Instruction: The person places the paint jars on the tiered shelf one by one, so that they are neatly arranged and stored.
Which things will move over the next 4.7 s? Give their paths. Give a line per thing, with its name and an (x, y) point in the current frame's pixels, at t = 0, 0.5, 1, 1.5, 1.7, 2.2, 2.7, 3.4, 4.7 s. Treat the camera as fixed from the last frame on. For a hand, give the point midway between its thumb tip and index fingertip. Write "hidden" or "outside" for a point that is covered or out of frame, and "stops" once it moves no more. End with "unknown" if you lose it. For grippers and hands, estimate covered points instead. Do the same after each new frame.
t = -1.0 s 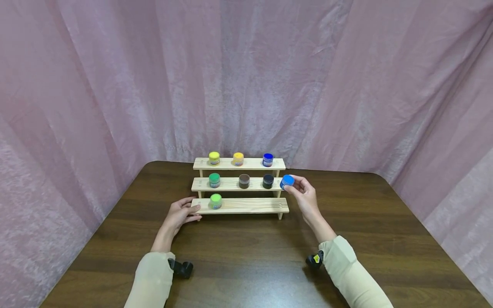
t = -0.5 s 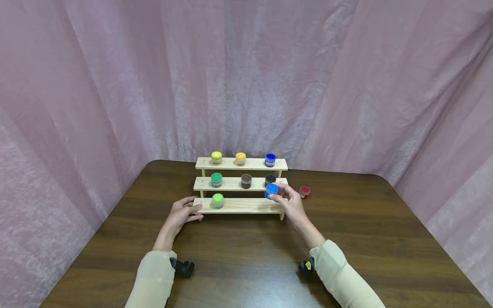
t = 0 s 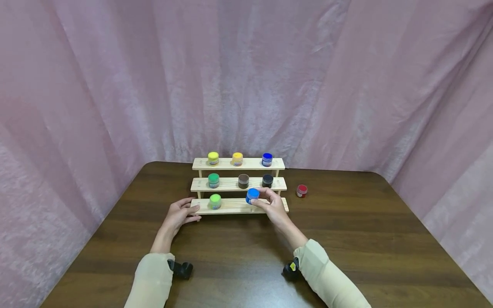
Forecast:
light blue paint jar: (253, 196) (249, 199) (246, 200) stops
right hand: (250, 195) (247, 197) (243, 197) (243, 199) (242, 199) (242, 200) (245, 197) (258, 193) (296, 186)

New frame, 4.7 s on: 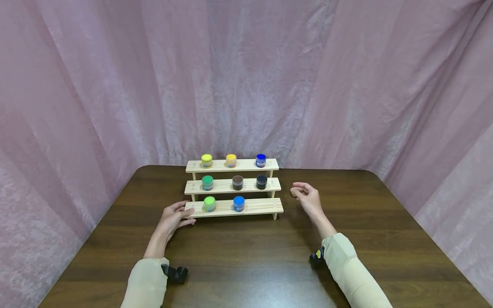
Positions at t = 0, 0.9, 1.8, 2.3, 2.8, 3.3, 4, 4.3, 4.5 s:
red paint jar: (296, 190) (296, 190) (296, 190) (296, 189) (298, 189) (304, 187) (308, 183) (300, 185) (295, 186)
right hand: (290, 186) (295, 184) (295, 187) (293, 188) (292, 188) (297, 185) (300, 182) (294, 185) (288, 186)

